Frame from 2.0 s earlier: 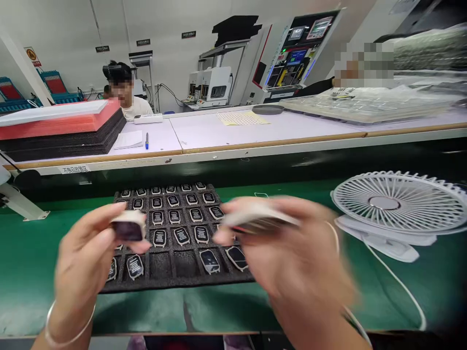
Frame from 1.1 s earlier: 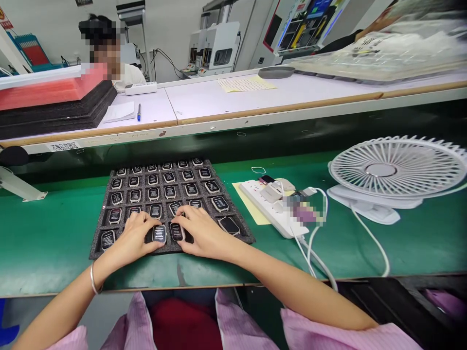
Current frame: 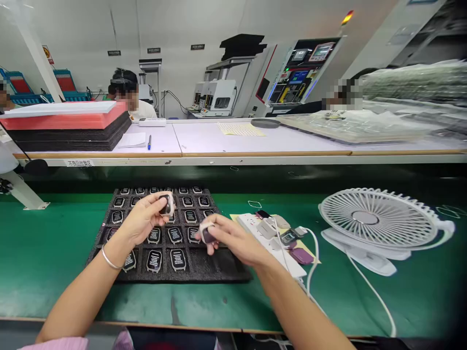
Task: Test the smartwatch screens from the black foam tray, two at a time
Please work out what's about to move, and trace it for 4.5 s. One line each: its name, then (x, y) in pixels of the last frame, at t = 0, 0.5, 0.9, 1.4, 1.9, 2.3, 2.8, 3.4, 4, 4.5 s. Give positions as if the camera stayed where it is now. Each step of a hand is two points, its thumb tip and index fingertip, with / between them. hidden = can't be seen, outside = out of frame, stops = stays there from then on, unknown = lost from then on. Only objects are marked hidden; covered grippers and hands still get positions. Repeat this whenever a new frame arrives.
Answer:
silver smartwatch: (166, 204) (155, 189) stops
silver smartwatch: (207, 233) (161, 187) (164, 184) (167, 184) stops
left hand: (173, 203)/(171, 201) (160, 189)/(156, 177) (162, 191)/(157, 177) (160, 190)/(156, 175) (160, 190)/(155, 175) (160, 191)/(157, 175) stops
right hand: (203, 227)/(201, 230) (167, 191)/(160, 182) (168, 189)/(163, 183) (173, 186)/(164, 178) (175, 185)/(164, 178) stops

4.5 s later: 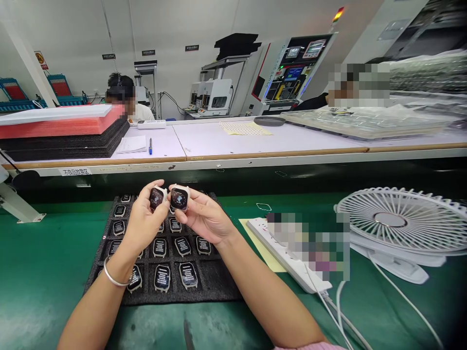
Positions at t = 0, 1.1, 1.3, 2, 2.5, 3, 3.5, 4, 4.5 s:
silver smartwatch: (157, 196) (162, 193) (162, 192) (166, 196) stops
silver smartwatch: (180, 197) (186, 192) (186, 193) (187, 195) stops
left hand: (169, 200)/(164, 182) (161, 187)/(161, 179) (160, 188)/(159, 176) (168, 199)/(164, 186) (170, 198)/(165, 186) (170, 198)/(167, 186) (167, 199)/(168, 188) (167, 198)/(167, 187) (173, 200)/(169, 186)
right hand: (187, 200)/(172, 188) (190, 182)/(181, 181) (191, 184)/(181, 179) (184, 198)/(181, 184) (184, 202)/(180, 185) (183, 199)/(182, 184) (184, 195)/(182, 186) (186, 198)/(181, 186) (185, 201)/(181, 186)

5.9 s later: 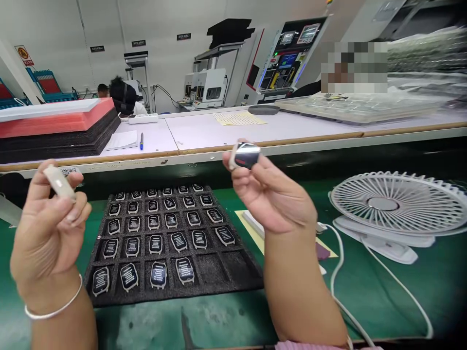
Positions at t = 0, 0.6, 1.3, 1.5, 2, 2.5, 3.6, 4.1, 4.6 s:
silver smartwatch: (60, 184) (142, 186) (156, 190) (157, 190) (157, 190) (156, 192) (160, 194) (162, 196) (153, 179)
silver smartwatch: (246, 156) (187, 190) (182, 189) (182, 189) (182, 187) (183, 188) (184, 191) (185, 191) (177, 175)
left hand: (80, 200)/(55, 166) (147, 190)/(141, 172) (162, 198)/(155, 175) (163, 200)/(156, 175) (164, 200)/(157, 176) (163, 201)/(156, 178) (164, 200)/(160, 181) (162, 199)/(162, 182) (148, 180)/(152, 164)
right hand: (244, 163)/(245, 142) (190, 176)/(181, 175) (181, 200)/(176, 179) (181, 202)/(177, 178) (183, 200)/(177, 176) (182, 200)/(176, 176) (179, 201)/(176, 179) (179, 200)/(178, 181) (180, 160)/(169, 163)

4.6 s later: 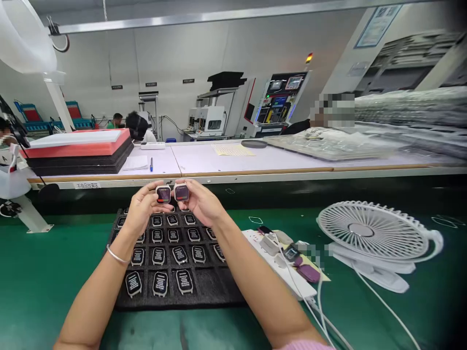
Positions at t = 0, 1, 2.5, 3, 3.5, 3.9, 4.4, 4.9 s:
silver smartwatch: (163, 194) (162, 141) (161, 228) (164, 228) (164, 228) (165, 228) (179, 239) (214, 282)
silver smartwatch: (182, 193) (191, 139) (180, 226) (182, 226) (182, 226) (183, 226) (197, 238) (237, 275)
left hand: (160, 195)/(163, 183) (176, 152)/(162, 117) (169, 231)/(162, 214) (167, 230)/(163, 213) (165, 233)/(163, 214) (165, 232)/(164, 214) (186, 241)/(180, 227) (215, 292)/(213, 270)
right hand: (184, 182)/(176, 183) (195, 153)/(185, 123) (180, 230)/(174, 216) (180, 230)/(177, 217) (181, 235)/(177, 217) (182, 233)/(178, 217) (196, 238)/(191, 227) (237, 287)/(227, 262)

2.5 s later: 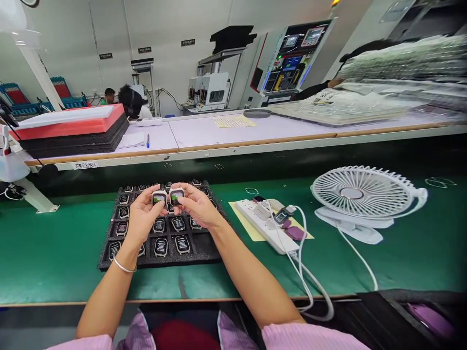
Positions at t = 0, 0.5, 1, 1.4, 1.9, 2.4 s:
silver smartwatch: (159, 199) (161, 199) (162, 199) (163, 199) (176, 208) (209, 243)
silver smartwatch: (177, 196) (179, 196) (179, 196) (179, 196) (193, 206) (230, 236)
left hand: (167, 201)/(159, 187) (164, 200)/(161, 186) (163, 203)/(161, 187) (163, 202)/(162, 187) (183, 209)/(177, 198) (210, 250)/(209, 234)
right hand: (177, 199)/(171, 188) (176, 199)/(174, 189) (178, 204)/(174, 189) (179, 202)/(175, 188) (193, 206)/(188, 197) (229, 245)/(222, 226)

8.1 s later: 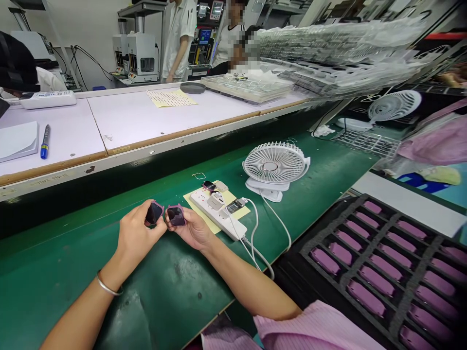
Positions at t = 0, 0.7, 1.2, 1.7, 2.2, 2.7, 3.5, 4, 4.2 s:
purple smartwatch: (153, 214) (154, 213) (154, 214) (155, 213) (155, 214) (155, 214) (155, 214) (158, 216) (163, 225)
purple smartwatch: (175, 216) (177, 216) (177, 216) (177, 215) (176, 216) (177, 216) (176, 215) (181, 207) (183, 217)
left hand: (157, 216)/(158, 204) (157, 215)/(156, 202) (157, 215)/(156, 202) (157, 215)/(156, 203) (157, 215)/(157, 203) (157, 215)/(157, 204) (157, 214)/(157, 204) (158, 219)/(156, 210) (161, 226)/(159, 225)
right hand: (182, 213)/(168, 213) (184, 212)/(169, 214) (184, 211)/(170, 213) (184, 212)/(169, 214) (184, 212)/(170, 215) (184, 212)/(170, 215) (184, 212)/(169, 215) (184, 208)/(174, 205) (178, 222)/(174, 211)

